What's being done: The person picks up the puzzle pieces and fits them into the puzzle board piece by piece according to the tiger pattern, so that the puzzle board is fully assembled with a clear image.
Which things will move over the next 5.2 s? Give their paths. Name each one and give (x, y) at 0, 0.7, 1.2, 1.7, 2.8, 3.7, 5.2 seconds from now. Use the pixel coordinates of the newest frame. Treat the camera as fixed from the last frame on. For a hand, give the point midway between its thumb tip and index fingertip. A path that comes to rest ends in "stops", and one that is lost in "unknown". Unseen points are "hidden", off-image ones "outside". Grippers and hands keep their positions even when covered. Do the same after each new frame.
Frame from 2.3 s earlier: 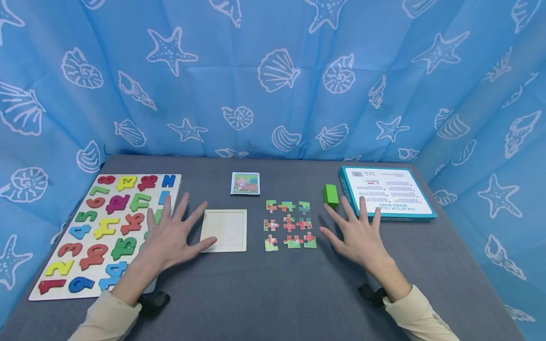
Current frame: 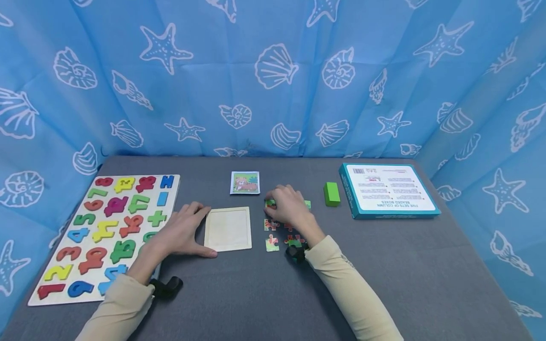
green and orange corner puzzle piece: (270, 203) (257, 204) (228, 214) (220, 216) stops
right hand: (270, 205) (257, 207) (228, 216) (221, 218) (227, 217) (227, 217) (289, 202)

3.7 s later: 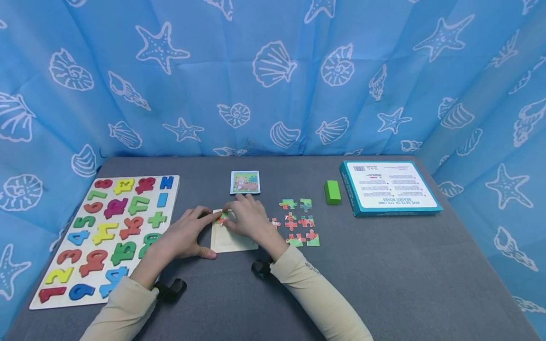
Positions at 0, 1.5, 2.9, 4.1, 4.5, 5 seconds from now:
green edge puzzle piece: (288, 204) (287, 203) (278, 200) (232, 215) stops
right hand: (227, 217) (289, 201) (278, 201) (231, 217) stops

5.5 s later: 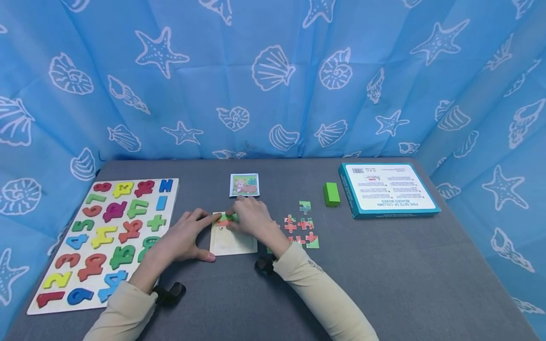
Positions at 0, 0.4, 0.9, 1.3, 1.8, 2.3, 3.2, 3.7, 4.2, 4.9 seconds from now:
green and blue corner puzzle piece: (305, 207) (305, 207) (305, 207) (305, 207) (304, 206) (304, 205) (304, 205) (303, 205) (303, 206) (287, 204)
right hand: (230, 220) (232, 220) (233, 217) (253, 205) (283, 198) (301, 204) (303, 207) (302, 209) (302, 209) (286, 206)

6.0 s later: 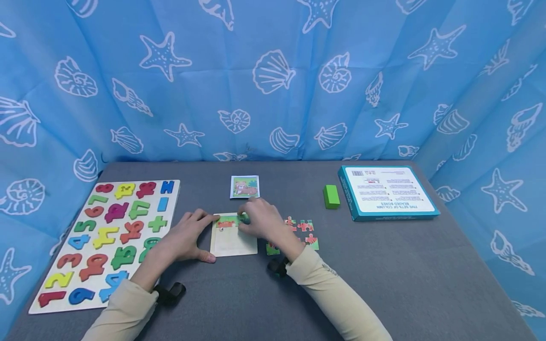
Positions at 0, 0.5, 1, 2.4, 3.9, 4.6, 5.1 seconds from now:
orange and white edge puzzle piece: hidden hidden hidden hidden (269, 226) (263, 224) (240, 226)
right hand: (244, 220) (243, 222) (245, 221) (255, 216) (270, 229) (262, 227) (239, 229)

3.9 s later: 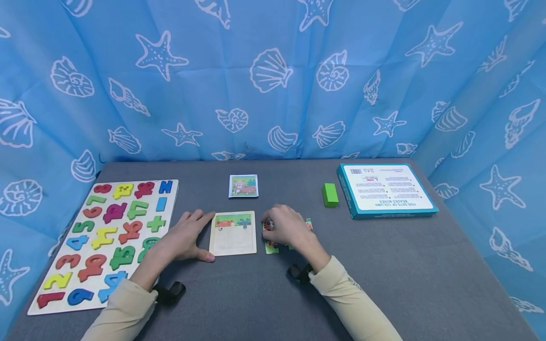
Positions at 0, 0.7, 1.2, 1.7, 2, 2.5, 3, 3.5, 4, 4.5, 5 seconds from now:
orange and white edge puzzle piece: (268, 225) (262, 223) (239, 225) (223, 228) (220, 230) stops
right hand: (269, 228) (261, 226) (237, 228) (224, 234) (221, 235) (221, 233) (223, 233) (222, 232) (224, 229) (245, 227) (275, 222)

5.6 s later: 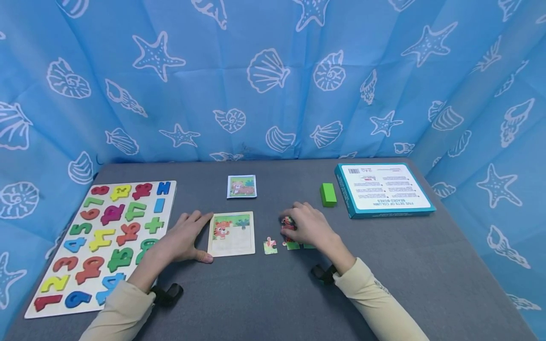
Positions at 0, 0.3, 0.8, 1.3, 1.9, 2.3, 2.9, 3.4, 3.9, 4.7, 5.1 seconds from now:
orange tiger-striped puzzle piece: (288, 223) (288, 223) (287, 223) (286, 223) (274, 221) (258, 222) (235, 228) (230, 230) stops
right hand: (286, 225) (285, 226) (285, 226) (284, 225) (273, 225) (257, 224) (235, 232) (232, 233) stops

